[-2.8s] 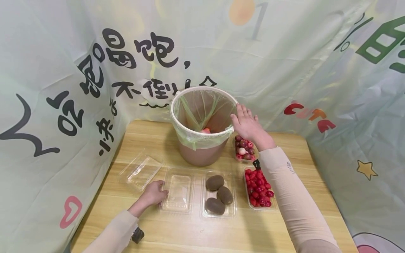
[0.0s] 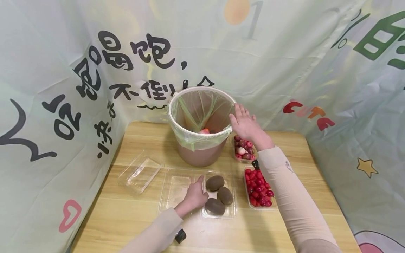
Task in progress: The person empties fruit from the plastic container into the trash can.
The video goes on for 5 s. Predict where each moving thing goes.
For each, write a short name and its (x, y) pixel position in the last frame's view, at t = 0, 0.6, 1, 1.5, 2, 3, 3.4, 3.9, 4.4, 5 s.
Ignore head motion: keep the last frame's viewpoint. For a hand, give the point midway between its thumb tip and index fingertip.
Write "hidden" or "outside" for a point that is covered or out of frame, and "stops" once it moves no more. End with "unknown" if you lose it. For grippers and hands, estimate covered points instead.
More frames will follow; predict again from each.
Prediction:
clear plastic kiwi container: (219, 194) (219, 196) (217, 194) (211, 185) (208, 178) (204, 159) (204, 151) (200, 131) (200, 116) (199, 102)
three brown kiwis: (218, 195) (219, 196) (217, 194) (210, 185) (207, 178) (204, 161) (203, 153) (199, 132) (199, 116) (199, 103)
left hand: (206, 185) (208, 190) (205, 187) (198, 175) (194, 167) (189, 150) (188, 141) (186, 124) (186, 110) (186, 98)

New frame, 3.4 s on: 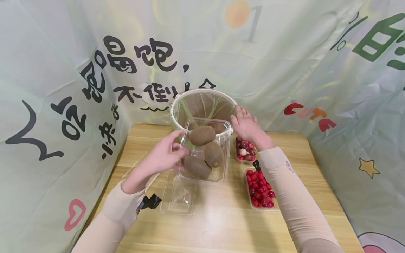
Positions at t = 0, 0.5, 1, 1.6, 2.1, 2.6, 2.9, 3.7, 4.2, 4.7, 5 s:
clear plastic kiwi container: (205, 151) (201, 131) (201, 117) (201, 103) (200, 104) (198, 98) (197, 96) (196, 95) stops
three brown kiwis: (204, 153) (201, 133) (201, 117) (201, 104) (199, 103) (196, 100) (196, 99) (194, 97) (195, 96) (194, 97) (197, 107)
left hand: (190, 142) (188, 124) (187, 112) (188, 99) (185, 96) (184, 94) (185, 93) (182, 92) (182, 90) stops

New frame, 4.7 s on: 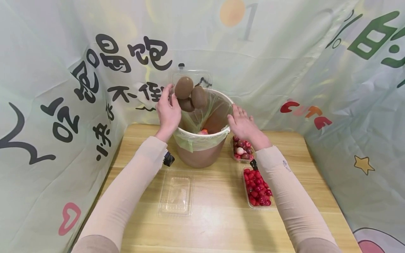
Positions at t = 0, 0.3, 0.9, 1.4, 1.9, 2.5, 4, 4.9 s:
clear plastic kiwi container: (192, 94) (191, 93) (190, 90) (189, 90) (188, 92) (191, 96) (202, 122) (206, 149)
three brown kiwis: (190, 96) (193, 107) hidden hidden hidden hidden hidden hidden
left hand: (177, 88) (175, 88) (175, 88) (174, 89) (175, 91) (177, 96) (188, 121) (194, 147)

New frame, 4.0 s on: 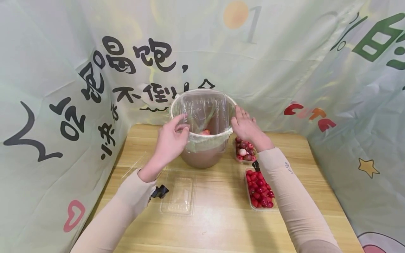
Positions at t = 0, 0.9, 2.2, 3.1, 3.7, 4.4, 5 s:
clear plastic kiwi container: (205, 122) (208, 149) (218, 184) (220, 195) (221, 199) stops
left hand: (191, 121) (197, 147) (207, 182) (211, 192) (211, 192) (207, 180) (170, 127)

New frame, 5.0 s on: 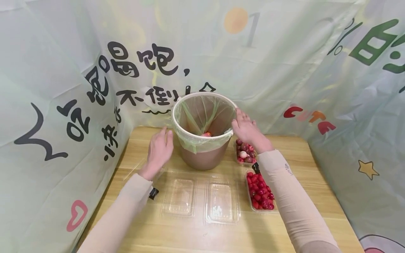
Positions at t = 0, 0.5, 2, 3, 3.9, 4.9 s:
clear container of red and white plums: (246, 153) (246, 153) (246, 153) (246, 153) (246, 150) (253, 141)
left hand: (172, 129) (173, 106) (185, 103) unknown
right hand: (240, 112) (239, 111) (265, 135) (264, 148) (261, 153) (268, 144)

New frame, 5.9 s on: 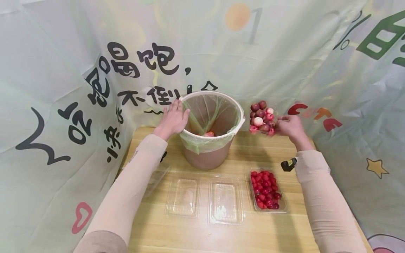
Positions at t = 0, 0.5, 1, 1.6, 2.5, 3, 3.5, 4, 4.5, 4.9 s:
clear container of red and white plums: (263, 119) (263, 111) (259, 103) (249, 97) (226, 92) (219, 92) (219, 89) (218, 86) stops
right hand: (280, 122) (282, 111) (280, 103) (268, 98) (246, 94) (240, 95) (238, 91) (238, 88) stops

